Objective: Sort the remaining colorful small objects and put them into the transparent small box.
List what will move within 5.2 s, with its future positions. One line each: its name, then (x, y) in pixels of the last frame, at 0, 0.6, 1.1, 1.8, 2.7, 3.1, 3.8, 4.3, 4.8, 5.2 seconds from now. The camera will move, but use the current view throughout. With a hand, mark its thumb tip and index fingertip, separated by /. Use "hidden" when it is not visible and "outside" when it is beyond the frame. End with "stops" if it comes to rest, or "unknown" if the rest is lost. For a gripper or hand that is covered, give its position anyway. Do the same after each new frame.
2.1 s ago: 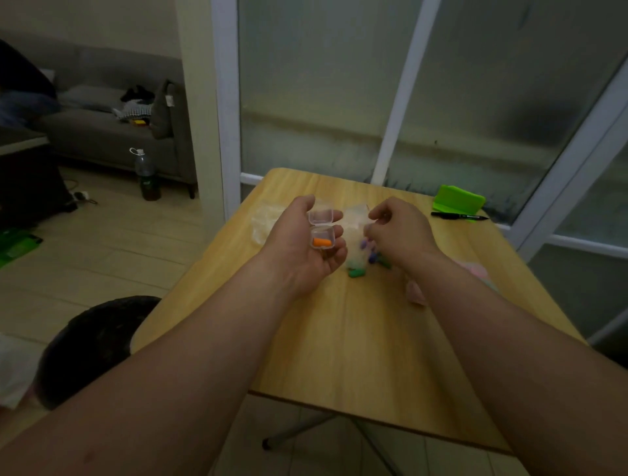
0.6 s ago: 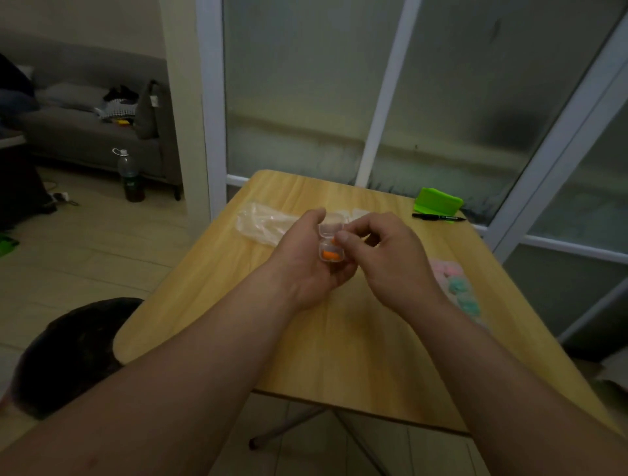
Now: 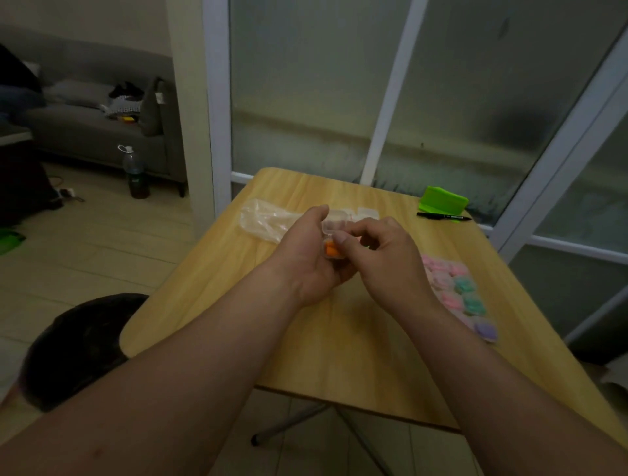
small clear plastic box: (334, 243) (337, 247) (356, 265) (457, 258) (431, 317) stops
small clear plastic box: hidden hidden hidden hidden hidden hidden hidden (383, 218) (395, 249) (393, 259)
left hand: (328, 211)/(362, 230) (329, 210)/(366, 239) (367, 254)/(378, 252) (400, 231)/(397, 241) (334, 199)/(341, 205) (326, 201)/(334, 211) (282, 185)/(291, 190) (336, 210)/(342, 214) (403, 247)/(403, 237) (401, 260)/(402, 249)
right hand: (339, 233)/(338, 234) (351, 238)/(345, 237) (358, 272)/(374, 232) (452, 269)/(448, 242) (426, 282)/(422, 267) (377, 236)/(369, 227) (348, 225)/(364, 220) (380, 212)/(378, 208) (401, 239)/(396, 244) (394, 249)/(394, 254)

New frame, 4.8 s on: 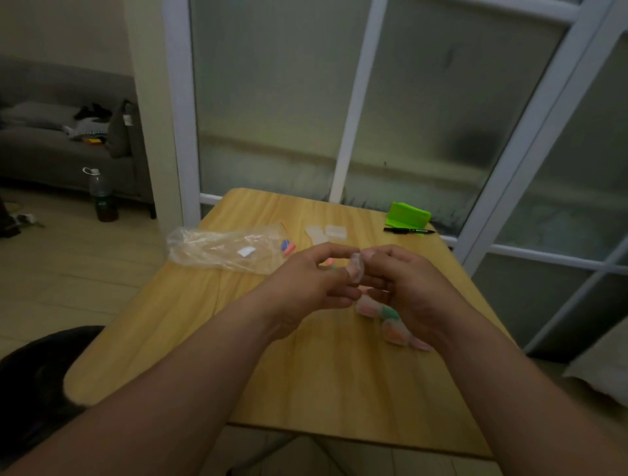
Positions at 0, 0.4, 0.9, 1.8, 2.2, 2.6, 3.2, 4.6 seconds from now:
small clear plastic box: (355, 268) (354, 277) (351, 275) (253, 244) (254, 244) (285, 255) (306, 256) (308, 253)
pink earplug: (289, 249) (289, 249) (289, 249) (289, 249) (288, 254) (304, 229) (300, 267) (307, 263)
left hand: (361, 267)/(361, 255) (360, 279)/(362, 268) (330, 276)/(342, 263) (247, 223)/(267, 230) (246, 223)/(267, 230) (278, 233)/(301, 242) (302, 236)/(319, 243) (298, 233)/(321, 241)
right hand: (360, 258)/(357, 262) (354, 268)/(356, 272) (365, 261)/(357, 264) (292, 243)/(283, 238) (291, 251)/(290, 250) (308, 228)/(312, 230) (304, 269)/(306, 265) (340, 228)/(336, 231)

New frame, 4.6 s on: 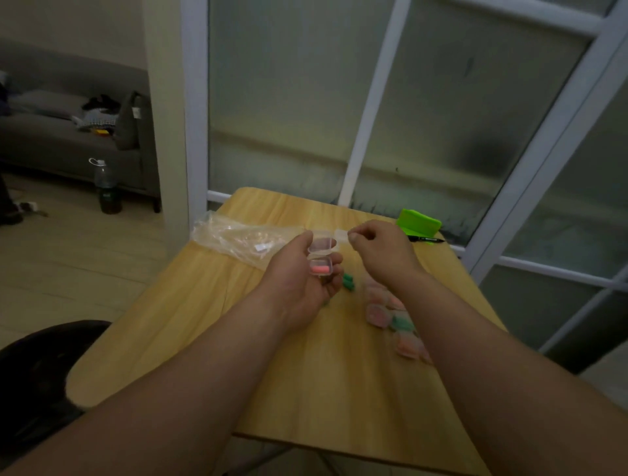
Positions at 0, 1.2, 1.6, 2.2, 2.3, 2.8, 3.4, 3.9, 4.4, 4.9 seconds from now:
small clear plastic box: (321, 258) (344, 277) (333, 278) (347, 285) (350, 286) (383, 295) (383, 318) (384, 339) stops
pink earplug: (321, 269) (343, 290) hidden hidden hidden hidden hidden hidden hidden hidden
left hand: (313, 237)/(336, 247) (340, 251)/(362, 263) (327, 239)/(355, 267) (352, 286)/(362, 283) (353, 286)/(363, 276) (388, 295)/(400, 291) (296, 236)/(307, 235) (285, 223)/(300, 223) (290, 189)/(320, 196) (290, 191)/(303, 188)
right hand: (354, 234)/(350, 237) (371, 259)/(365, 257) (336, 283)/(343, 288) (368, 288)/(373, 264) (377, 286)/(378, 270) (383, 302)/(386, 283) (375, 342)/(365, 318) (392, 310)/(386, 298) (364, 255)/(364, 250) (330, 230)/(339, 225)

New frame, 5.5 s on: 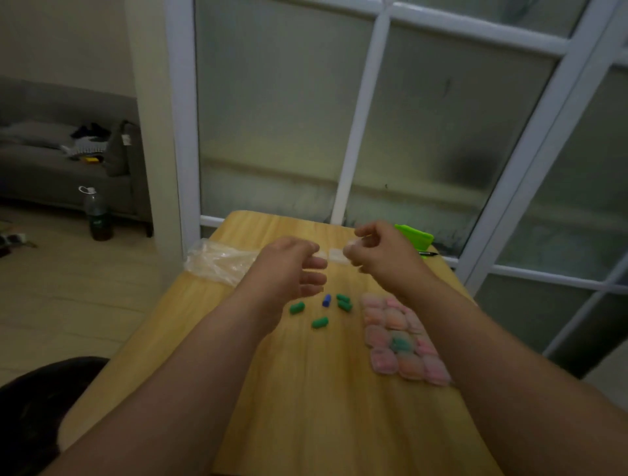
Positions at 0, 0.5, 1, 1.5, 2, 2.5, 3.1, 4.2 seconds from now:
small clear plastic box: (353, 249) (337, 289) (338, 304) (345, 310) (347, 312) (345, 314) (341, 319) (327, 343)
left hand: (313, 246)/(320, 251) (331, 280)/(339, 290) (336, 296)/(345, 311) (349, 309)/(347, 300) (350, 313)/(358, 304) (349, 316)/(353, 308) (331, 314)/(343, 308) (335, 296)/(357, 329)
right hand: (344, 247)/(353, 237) (343, 290)/(343, 272) (334, 305)/(332, 280) (349, 296)/(346, 303) (348, 301)/(348, 311) (343, 304)/(348, 313) (349, 306)/(348, 306) (337, 309)/(330, 304)

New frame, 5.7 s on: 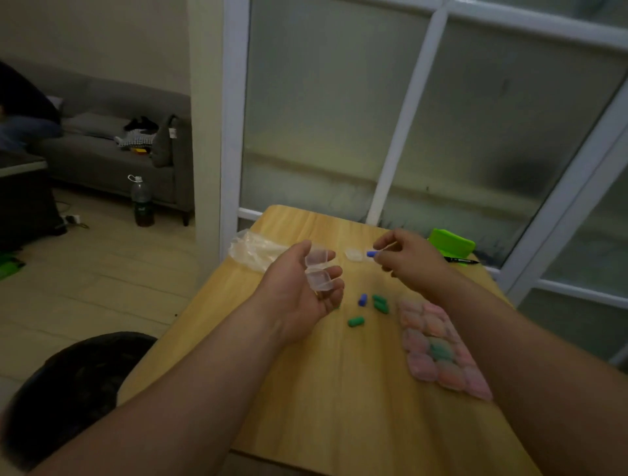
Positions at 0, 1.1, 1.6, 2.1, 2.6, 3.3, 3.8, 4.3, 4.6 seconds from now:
small clear plastic box: (318, 272) (339, 285) (330, 276) (333, 280) (351, 287) (358, 300) (358, 297) (355, 303) (356, 305)
blue earplug: (372, 254) (340, 300) (330, 291) (332, 295) (351, 305) (360, 314) stops
blue earplug: (362, 299) (362, 299) (371, 297) (381, 293) (395, 289) (361, 298) (358, 305) stops
left hand: (310, 246)/(337, 258) (334, 255)/(364, 274) (322, 248)/(354, 266) (326, 251)/(358, 269) (345, 258)/(376, 279) (357, 266)/(382, 286) (351, 265)/(377, 286) (344, 265)/(380, 294) (355, 268)/(384, 296)
right hand: (377, 258)/(377, 253) (386, 281)/(379, 275) (361, 299)/(354, 299) (368, 262)/(365, 255) (397, 276)/(400, 276) (367, 298)/(369, 298) (377, 279)/(372, 291) (380, 279)/(364, 285) (358, 321)/(364, 302)

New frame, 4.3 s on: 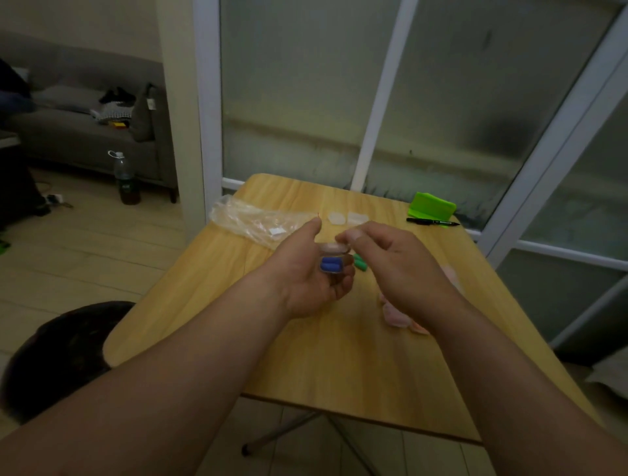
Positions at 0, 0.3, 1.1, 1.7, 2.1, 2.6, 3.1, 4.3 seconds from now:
small clear plastic box: (333, 259) (334, 261) (340, 275) (378, 246) (375, 238) (365, 245) stops
left hand: (321, 221)/(357, 250) (331, 224)/(361, 251) (340, 267)/(357, 260) (310, 215)/(316, 218) (307, 215)/(313, 218) (311, 215)/(317, 218) (288, 180)/(300, 184) (356, 218)/(359, 228)
right hand: (354, 232)/(339, 239) (333, 272)/(339, 254) (331, 277)/(333, 257) (374, 252)/(377, 236) (374, 246)/(375, 231) (364, 247)/(368, 232) (361, 220)/(359, 208) (346, 233)/(348, 209)

